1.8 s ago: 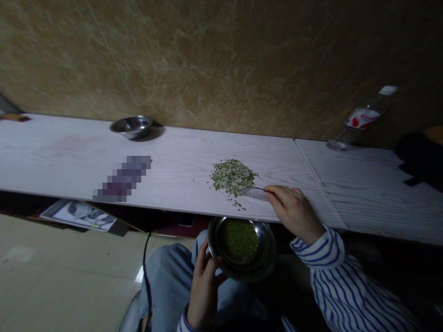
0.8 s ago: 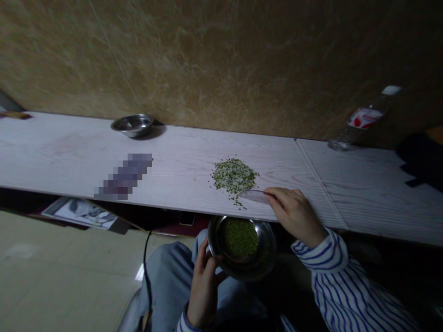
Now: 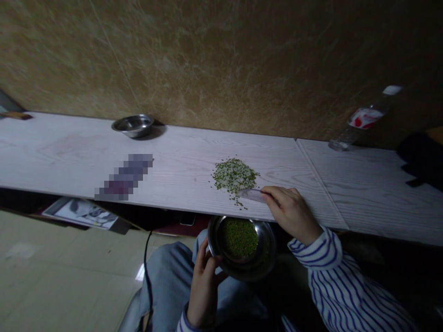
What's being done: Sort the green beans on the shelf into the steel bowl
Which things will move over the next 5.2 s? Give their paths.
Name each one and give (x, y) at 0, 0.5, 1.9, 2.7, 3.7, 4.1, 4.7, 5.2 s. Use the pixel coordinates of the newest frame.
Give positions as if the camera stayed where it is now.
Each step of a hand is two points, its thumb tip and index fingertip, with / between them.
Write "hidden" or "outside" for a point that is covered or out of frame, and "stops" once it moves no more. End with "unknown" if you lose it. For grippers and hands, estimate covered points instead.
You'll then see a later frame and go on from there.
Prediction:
large steel bowl with green beans: (242, 247) (240, 247) (232, 242) (232, 242) (225, 251) (234, 252) (238, 244) (232, 236)
clear plastic protractor: (253, 196) (251, 196) (242, 200) (231, 206) (252, 205) (263, 202) (275, 178) (273, 183)
left hand: (217, 252)/(210, 234) (216, 252)/(209, 236) (207, 249)/(199, 232) (208, 249)/(200, 231) (201, 264)/(197, 248) (208, 262)/(202, 246) (215, 249)/(207, 235) (211, 242)/(202, 227)
right hand: (265, 196)/(259, 193) (263, 197)/(258, 195) (258, 199)/(251, 197) (244, 208)/(240, 205) (268, 208)/(264, 201) (277, 207)/(274, 200) (286, 180)/(282, 181) (281, 189)/(281, 181)

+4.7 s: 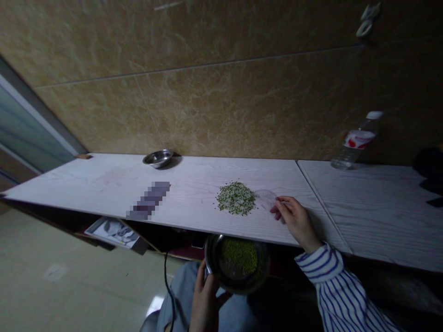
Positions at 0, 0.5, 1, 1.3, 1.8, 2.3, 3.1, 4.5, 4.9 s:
large steel bowl with green beans: (237, 263) (232, 255) (226, 255) stops
clear plastic protractor: (267, 199) (267, 204) (263, 199) (247, 178) (245, 170) (235, 177) (235, 182) (224, 199) (225, 204)
left hand: (216, 265)/(210, 254) (212, 258)/(206, 246) (203, 256)/(199, 245) (200, 257)/(199, 246) (198, 254)/(197, 245) (199, 255)/(197, 246) (201, 255)/(197, 245) (202, 253)/(199, 242) (203, 254)/(200, 242)
right hand: (275, 201)/(275, 202) (273, 209)/(275, 202) (268, 203)/(271, 196) (254, 178)/(254, 174) (251, 171)/(248, 168) (241, 176)/(238, 174) (241, 183)/(240, 181) (231, 201)/(226, 198) (233, 204)/(229, 202)

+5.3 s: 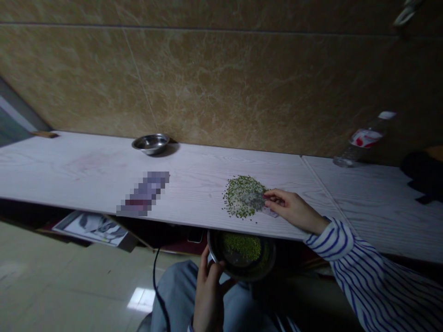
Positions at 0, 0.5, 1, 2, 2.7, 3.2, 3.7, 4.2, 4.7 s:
clear plastic protractor: (259, 203) (219, 178) (229, 162) (212, 184) (217, 206) (224, 209) (246, 199) (250, 221) (245, 225)
right hand: (266, 203)/(261, 198) (228, 172)/(223, 173) (234, 162)/(232, 160) (217, 181)/(214, 180) (224, 199)/(219, 199) (230, 200)/(225, 200) (252, 201)/(247, 194) (261, 223)/(254, 216) (256, 224)/(249, 217)

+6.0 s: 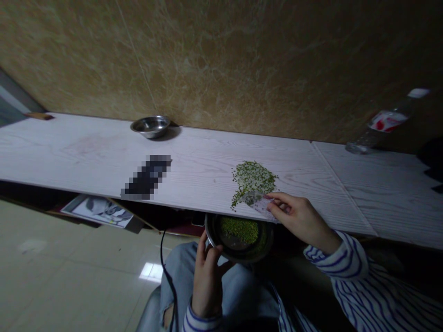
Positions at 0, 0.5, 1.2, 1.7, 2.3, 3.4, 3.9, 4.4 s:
large steel bowl with green beans: (239, 237) (237, 236) (231, 234) (227, 237) (219, 239) (127, 239) (103, 246) (71, 280)
clear plastic protractor: (260, 203) (250, 201) (244, 197) (238, 196) (246, 195) (149, 179) (167, 161) (191, 160)
left hand: (218, 243)/(207, 226) (217, 242)/(207, 226) (211, 240)/(200, 226) (206, 243)/(197, 227) (202, 244)/(195, 228) (139, 252)/(140, 239) (125, 258)/(127, 243) (97, 289)/(108, 263)
right hand: (269, 204)/(263, 197) (261, 204)/(255, 197) (256, 199)/(249, 192) (252, 198)/(245, 192) (254, 196)/(249, 190) (156, 176)/(151, 175) (173, 161)/(173, 158) (199, 162)/(196, 159)

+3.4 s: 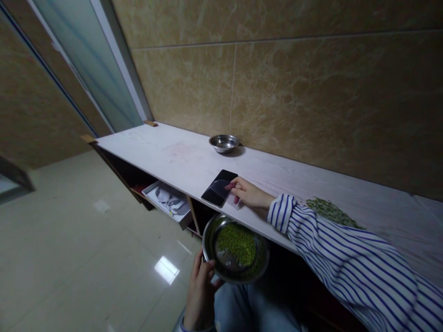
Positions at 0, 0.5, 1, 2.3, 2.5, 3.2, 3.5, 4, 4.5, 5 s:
large steel bowl with green beans: (236, 249) (224, 250) (228, 276) (293, 179) (286, 179) (275, 175) stops
clear plastic protractor: (227, 192) (242, 179) (263, 184) (292, 188) (292, 189) hidden hidden hidden hidden hidden
smartphone: (219, 187) (219, 187) (219, 187) (219, 187) (219, 187) (221, 184) (214, 181) (231, 173) (235, 177) (247, 180)
left hand: (214, 257)/(207, 243) (203, 258)/(199, 242) (192, 280)/(191, 256) (246, 190)/(245, 191) (236, 188)/(232, 186) (224, 195)/(216, 184) (218, 187)/(203, 178) (226, 186)/(213, 179) (242, 191)/(218, 174) (231, 187)/(234, 186)
right hand: (232, 191)/(230, 188) (247, 181)/(248, 178) (271, 187)/(269, 184) (297, 190)/(295, 187) (297, 189)/(297, 191) (285, 176)/(279, 171) (271, 172)/(264, 168) (235, 168)/(229, 165) (248, 162)/(241, 160) (267, 163)/(256, 162)

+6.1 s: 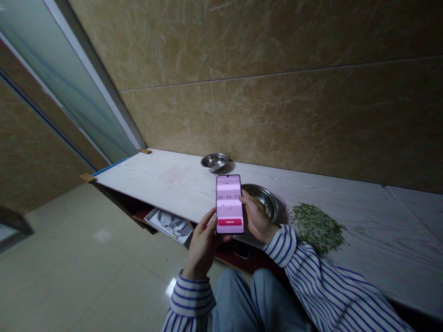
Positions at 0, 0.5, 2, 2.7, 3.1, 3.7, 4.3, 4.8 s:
large steel bowl with green beans: (262, 203) (262, 203) hidden (283, 201) (287, 207) (267, 225) (250, 221) (248, 219)
clear plastic protractor: hidden hidden hidden hidden hidden (283, 199) (274, 198) (272, 198)
smartphone: (229, 204) (212, 200) (220, 203) (231, 202) (235, 202) (235, 201) hidden hidden
left hand: (220, 217)/(218, 207) (203, 210)/(203, 203) (217, 208)/(214, 204) (238, 218)/(223, 210) (240, 219)/(227, 208) (246, 224)/(243, 214) (227, 221)/(226, 211) (227, 221)/(225, 211)
right hand: (239, 197)/(230, 188) (254, 191)/(249, 184) unknown

